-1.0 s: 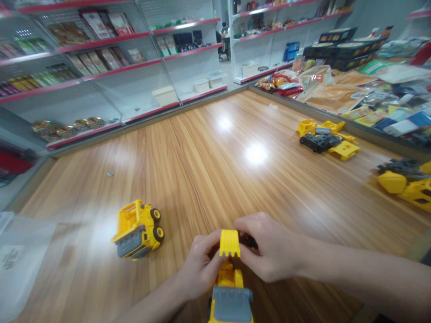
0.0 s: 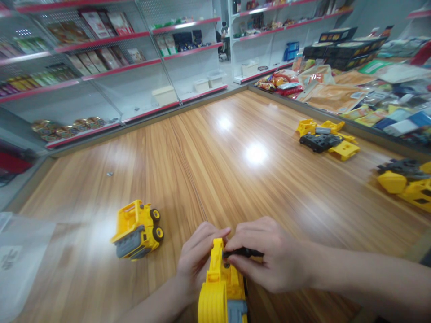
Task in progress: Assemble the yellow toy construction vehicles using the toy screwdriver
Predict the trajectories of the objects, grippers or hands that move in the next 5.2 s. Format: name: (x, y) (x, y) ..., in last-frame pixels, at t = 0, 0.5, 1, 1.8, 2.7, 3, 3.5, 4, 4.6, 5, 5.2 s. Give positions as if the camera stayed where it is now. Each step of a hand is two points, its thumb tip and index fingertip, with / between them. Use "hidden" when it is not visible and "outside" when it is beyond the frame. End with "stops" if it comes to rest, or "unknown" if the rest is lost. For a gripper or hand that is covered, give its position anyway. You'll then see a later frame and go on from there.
yellow toy excavator: (222, 292) (225, 292) (225, 293) (219, 209) (215, 218) (215, 226) (216, 220) (173, 214) (166, 215) stops
black toy screwdriver: (248, 253) (251, 251) (254, 248) (251, 208) (246, 221) (243, 243) (241, 231) (244, 224) (244, 226) (244, 207) (241, 202)
left hand: (227, 258)/(230, 232) (227, 259)/(233, 238) (229, 261)/(233, 238) (203, 227)/(194, 209) (211, 237)/(196, 205) unknown
right hand: (235, 263)/(225, 259) (234, 262)/(233, 269) (233, 263)/(243, 277) (238, 212)/(228, 191) (229, 236)/(226, 214) (234, 260)/(215, 224) (240, 240)/(218, 215) (238, 229)/(221, 208) (237, 230)/(222, 217) (243, 212)/(233, 204) (247, 215)/(241, 206)

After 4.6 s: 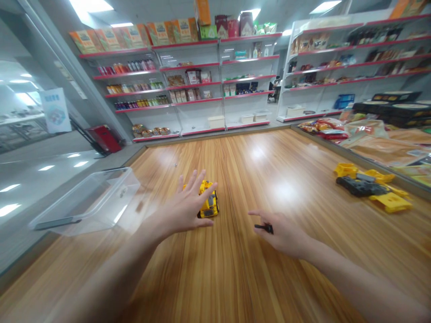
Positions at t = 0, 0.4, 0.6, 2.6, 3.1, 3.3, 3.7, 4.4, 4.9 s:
black toy screwdriver: (265, 228) (269, 212) (267, 208) hidden hidden hidden (293, 189) (283, 211) (279, 214)
black toy chassis: (354, 186) (354, 186) (354, 186) (339, 196) (274, 203) (268, 204) (261, 205) stops
flat yellow plate with two holes: (391, 202) (391, 202) (391, 202) (361, 215) (292, 221) (285, 225) (283, 228) (273, 236) (278, 244)
yellow toy cab: (345, 170) (345, 170) (345, 170) (322, 173) (263, 179) (257, 181) stops
yellow toy crane arm piece: (378, 177) (378, 177) (378, 177) hidden hidden hidden (278, 182) stops
gray toy window piece: (366, 178) hidden hidden hidden hidden hidden (272, 191) stops
left hand: (215, 223)/(221, 188) (268, 271)/(273, 232) (283, 267)/(291, 236) (355, 211)/(332, 184) (286, 212)/(274, 191) (277, 216)/(267, 189) (256, 224)/(255, 199) (262, 243)/(270, 229) (266, 251)/(272, 243)
right hand: (259, 229)/(249, 215) (268, 216)/(260, 208) (271, 220)/(266, 213) (327, 170)/(330, 167) unknown

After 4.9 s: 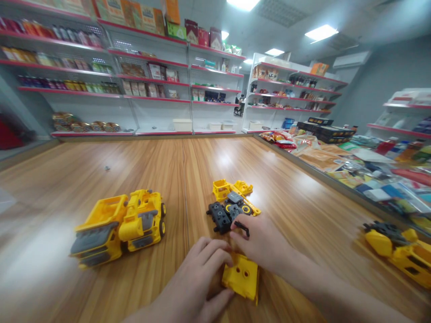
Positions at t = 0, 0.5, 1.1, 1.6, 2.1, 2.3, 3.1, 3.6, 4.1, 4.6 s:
black toy screwdriver: (242, 228) (241, 223) (234, 241) (242, 234) (239, 242) (239, 238) (237, 248) (245, 238) (241, 243) (247, 226)
black toy chassis: (219, 217) (219, 217) (218, 234) (222, 252) (218, 250) (219, 246) (218, 246) (218, 242) (222, 238) (229, 228)
flat yellow plate with two holes: (241, 276) (227, 271) (192, 224) (203, 220) (195, 220) stops
left hand: (226, 289)/(234, 274) (215, 292)/(225, 265) (199, 229)/(188, 218) (202, 238)/(212, 226) (220, 262)/(225, 239) (216, 261)/(222, 238) (216, 254)/(216, 227) (215, 242)/(223, 228) (215, 244)/(226, 228) (218, 244)/(219, 220)
right hand: (236, 231)/(237, 235) (233, 227)/(232, 223) (228, 249)/(224, 241) (228, 240)/(239, 247) (229, 243)/(239, 258) (230, 241)/(238, 255) (223, 260)/(227, 252) (228, 240)/(232, 241) (219, 260)/(221, 240) (232, 228)/(238, 240)

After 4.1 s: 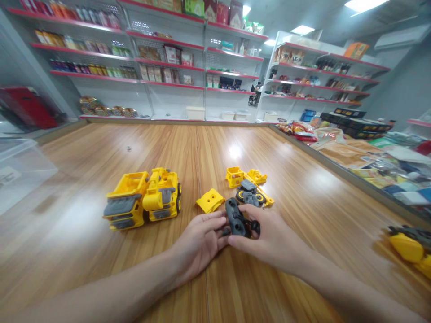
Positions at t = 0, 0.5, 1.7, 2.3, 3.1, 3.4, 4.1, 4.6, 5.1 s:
black toy screwdriver: (255, 227) (262, 212) (249, 218) (242, 226) (226, 230) (256, 201) (258, 204) (260, 203) (257, 214)
black toy chassis: (236, 220) (243, 211) (214, 253) (238, 311) (238, 310) (234, 283) (243, 250) (244, 260) (241, 272)
gray toy seat piece: (251, 199) (251, 199) (251, 199) (251, 199) (251, 199) (251, 199) (250, 202) (252, 202) (245, 211)
left hand: (229, 225)/(239, 211) (231, 225)/(232, 204) (217, 225)/(237, 223) outside/(272, 313) outside/(278, 322) (243, 269)/(252, 250) (239, 238)/(243, 223) (244, 251)/(247, 231) (248, 268)/(253, 245)
right hand: (232, 239)/(234, 222) (246, 212)/(251, 223) (239, 219)/(236, 220) (235, 226)/(233, 225) (232, 224)/(220, 221) (250, 199)/(242, 196) (247, 208)/(248, 196) (248, 207)/(251, 195) (244, 220)/(244, 203)

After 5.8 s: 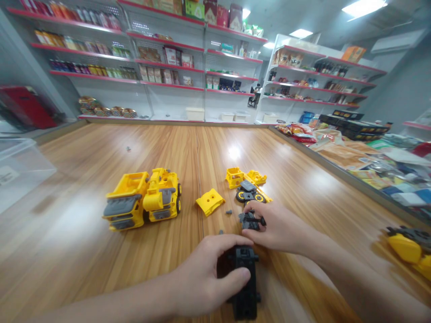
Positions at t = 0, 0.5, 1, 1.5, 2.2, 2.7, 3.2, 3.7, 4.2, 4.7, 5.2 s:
black toy screwdriver: (259, 221) (265, 204) (262, 205) (258, 206) (252, 214) (244, 214) (249, 208) hidden hidden hidden hidden
black toy chassis: (244, 283) (242, 287) (245, 265) (243, 283) (242, 283) (244, 271) (242, 254) (239, 255) stops
gray toy seat piece: (249, 222) (229, 212) stops
black and yellow toy wheel: hidden (250, 206) (250, 205) (248, 205) (242, 202) (246, 197) (239, 197) (239, 201) stops
left hand: (250, 273)/(257, 252) (244, 286)/(255, 258) (241, 258)/(245, 238) (241, 280)/(252, 257) (241, 279)/(252, 256) (238, 258)/(247, 238) (233, 236)/(238, 219) stops
right hand: (248, 230)/(247, 219) (254, 205)/(255, 207) (252, 210)/(256, 209) (249, 209)/(251, 207) (248, 211)/(238, 193) (247, 209)/(232, 196) (247, 206)/(237, 192) (246, 208)/(232, 199) (245, 208)/(231, 200) (245, 210)/(229, 202) (245, 206)/(233, 199)

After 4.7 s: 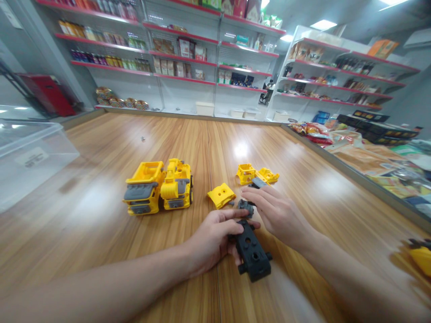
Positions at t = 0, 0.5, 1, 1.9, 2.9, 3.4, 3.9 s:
black toy screwdriver: hidden hidden (266, 203) (259, 208) (274, 211) stops
black toy chassis: (252, 250) (252, 251) (252, 253) (250, 259) (244, 244) (247, 242) (242, 246)
black and yellow toy wheel: (251, 197) (251, 197) (253, 193) (247, 198) (252, 221) stops
left hand: (246, 229)/(252, 215) (246, 229)/(253, 215) (243, 230)/(252, 214) (242, 234)/(252, 203) (237, 234)/(251, 209) (247, 223)/(254, 208) (246, 222)/(254, 212)
right hand: (258, 206)/(242, 197) (258, 203)/(246, 195) (263, 200)/(252, 189) (257, 205)/(248, 203) (256, 219)/(247, 213) (255, 214)/(245, 209) (257, 213)/(254, 218)

